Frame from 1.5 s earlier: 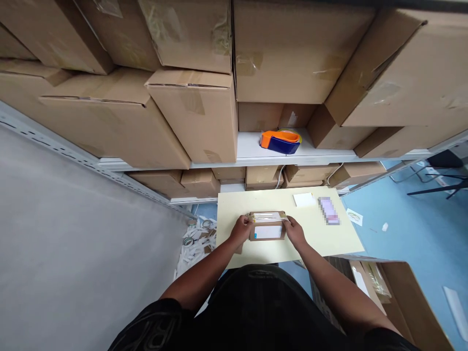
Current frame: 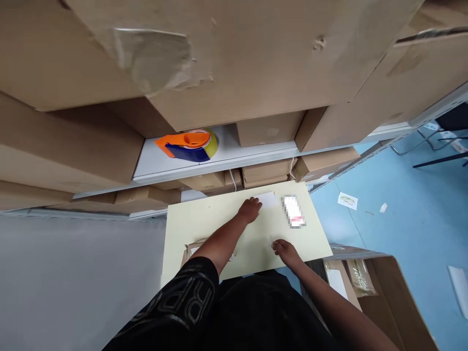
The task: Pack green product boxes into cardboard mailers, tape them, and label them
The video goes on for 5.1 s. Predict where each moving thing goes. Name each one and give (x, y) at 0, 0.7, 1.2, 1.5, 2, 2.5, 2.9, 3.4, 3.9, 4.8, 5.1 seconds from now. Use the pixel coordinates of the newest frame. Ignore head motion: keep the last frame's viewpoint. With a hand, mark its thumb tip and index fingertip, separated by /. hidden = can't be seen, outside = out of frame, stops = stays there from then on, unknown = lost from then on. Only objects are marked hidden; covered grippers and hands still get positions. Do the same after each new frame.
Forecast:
white shipping label: (267, 201) (268, 198) (262, 198) (255, 195) (245, 200) (243, 209) (235, 215) (220, 229) (192, 252) (174, 282) (179, 276)
left hand: (257, 213)/(260, 209) (257, 207)/(259, 207) (257, 213)/(258, 212) (258, 200)/(257, 205) (242, 199)/(241, 199) (237, 210)/(236, 212) (228, 217)/(227, 220) (210, 235)/(210, 239) (133, 306)/(153, 293) (103, 338)/(116, 332) (116, 325)/(125, 321)
right hand: (274, 242)/(272, 247) (274, 240)/(272, 244) (270, 213)/(267, 200) (265, 215)/(256, 201) (261, 212)/(255, 199) (260, 212)/(255, 198) (261, 213)/(255, 198) (231, 233)/(229, 219) (160, 287)/(175, 274) (135, 321)/(152, 306) (139, 313)/(157, 300)

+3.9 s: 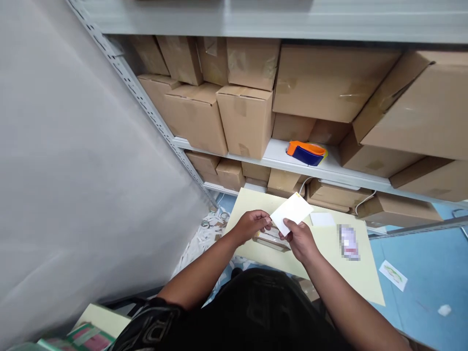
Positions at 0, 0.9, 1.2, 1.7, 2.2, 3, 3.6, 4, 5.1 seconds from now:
white shipping label: (291, 214) (271, 225) (273, 223) (275, 221) (265, 225) (252, 227) (261, 232) (275, 233) (273, 234)
label backing paper: hidden hidden hidden hidden (260, 227) (208, 235) hidden hidden hidden
left hand: (271, 219)/(270, 222) (249, 228)/(248, 231) (252, 227)/(251, 229) (254, 225)/(254, 227) (256, 225)/(257, 227) (199, 238)/(199, 244) (246, 223)/(248, 232) (262, 232)/(263, 230) (257, 233)/(257, 226)
right hand: (283, 219)/(282, 219) (262, 231)/(262, 232) (264, 228)/(265, 230) (267, 226)/(268, 227) (267, 226)/(272, 223) (268, 225)/(268, 229) (276, 243)/(277, 240) (284, 243)/(284, 242) (289, 246)/(290, 241)

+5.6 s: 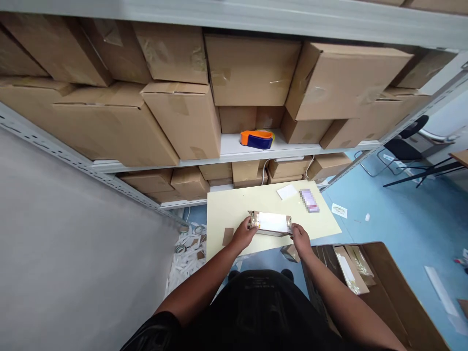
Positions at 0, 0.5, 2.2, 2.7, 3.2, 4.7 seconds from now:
taped cardboard mailer: (271, 224) (335, 231) (385, 266) (385, 266) hidden hidden
white shipping label: (273, 222) (341, 231) (392, 265) (392, 265) hidden hidden
left hand: (257, 227)/(255, 217) (324, 226)/(314, 214) (371, 242)/(366, 244) (341, 255)/(337, 255) (265, 283)/(265, 280) outside
right hand: (293, 226)/(289, 226) (366, 240)/(356, 248) (423, 284)/(412, 288) (390, 260)/(383, 266) (313, 255)/(310, 259) outside

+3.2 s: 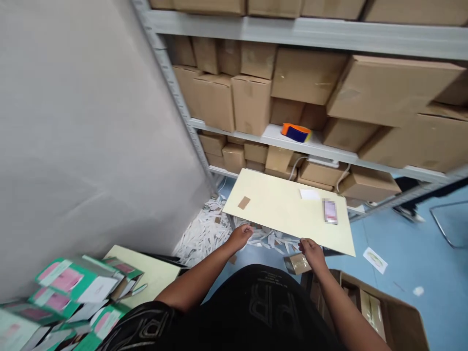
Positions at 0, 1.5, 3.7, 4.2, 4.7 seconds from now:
green product box: hidden outside (158, 282) (254, 210) (273, 197)
left hand: (252, 232)/(254, 232) outside (147, 320)/(158, 290) (249, 232)/(244, 214) (272, 207)/(273, 194)
right hand: (302, 238)/(299, 244) (167, 295)/(177, 292) (154, 277)/(156, 277) (254, 202)/(250, 208) unknown

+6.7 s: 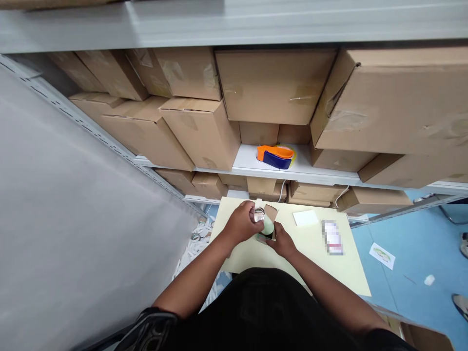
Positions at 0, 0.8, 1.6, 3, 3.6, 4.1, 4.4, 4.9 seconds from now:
green product box: (268, 232) (266, 222) (266, 222) (266, 222) (266, 222) (262, 233) (264, 232) (268, 229)
mint green bottle: (264, 221) (252, 226) (246, 230) (277, 257) (263, 250) (275, 223) (274, 220) (270, 228)
left hand: (259, 222)/(257, 215) (234, 219)/(239, 201) (247, 227)/(249, 216) (287, 266)/(273, 239) (262, 265)/(260, 244) (256, 225)/(255, 226) (256, 225)/(256, 228) (260, 229)/(260, 231)
right hand: (266, 240)/(270, 222) (265, 237)/(260, 229) (252, 253)/(247, 242) (276, 285)/(279, 259) (266, 244)/(280, 231) (281, 219)/(295, 206) (275, 218)/(286, 206) (268, 234)/(271, 221)

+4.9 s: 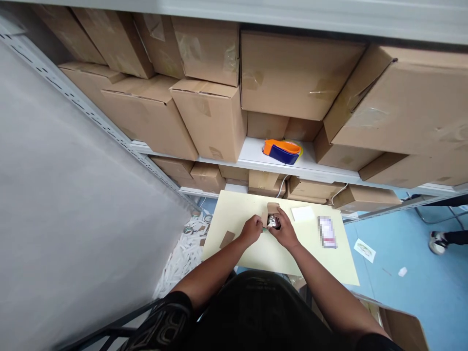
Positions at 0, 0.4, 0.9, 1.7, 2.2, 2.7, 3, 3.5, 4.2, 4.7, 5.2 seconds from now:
orange and blue tape dispenser: (282, 151) (282, 151) (282, 151) (282, 151) (282, 151) (282, 151) (282, 151) (282, 151) (282, 151) (290, 145) (300, 231)
green product box: (271, 222) (275, 222) (276, 221) (274, 223) (259, 210) (251, 202) stops
left hand: (262, 223)/(262, 224) (270, 222)/(270, 221) (272, 226)/(276, 220) (269, 233)/(267, 217) (258, 220)/(257, 207) (250, 214)/(246, 201) (242, 224)/(240, 217) (252, 249)/(253, 246) (282, 228)/(282, 227) (264, 240)/(265, 239) (259, 244)/(261, 243)
right hand: (271, 228)/(274, 215) (279, 233)/(280, 221) (279, 230)/(281, 220) (278, 235)/(284, 222) (260, 226)/(263, 211) (251, 216)/(255, 203) (259, 224)/(263, 215) unknown

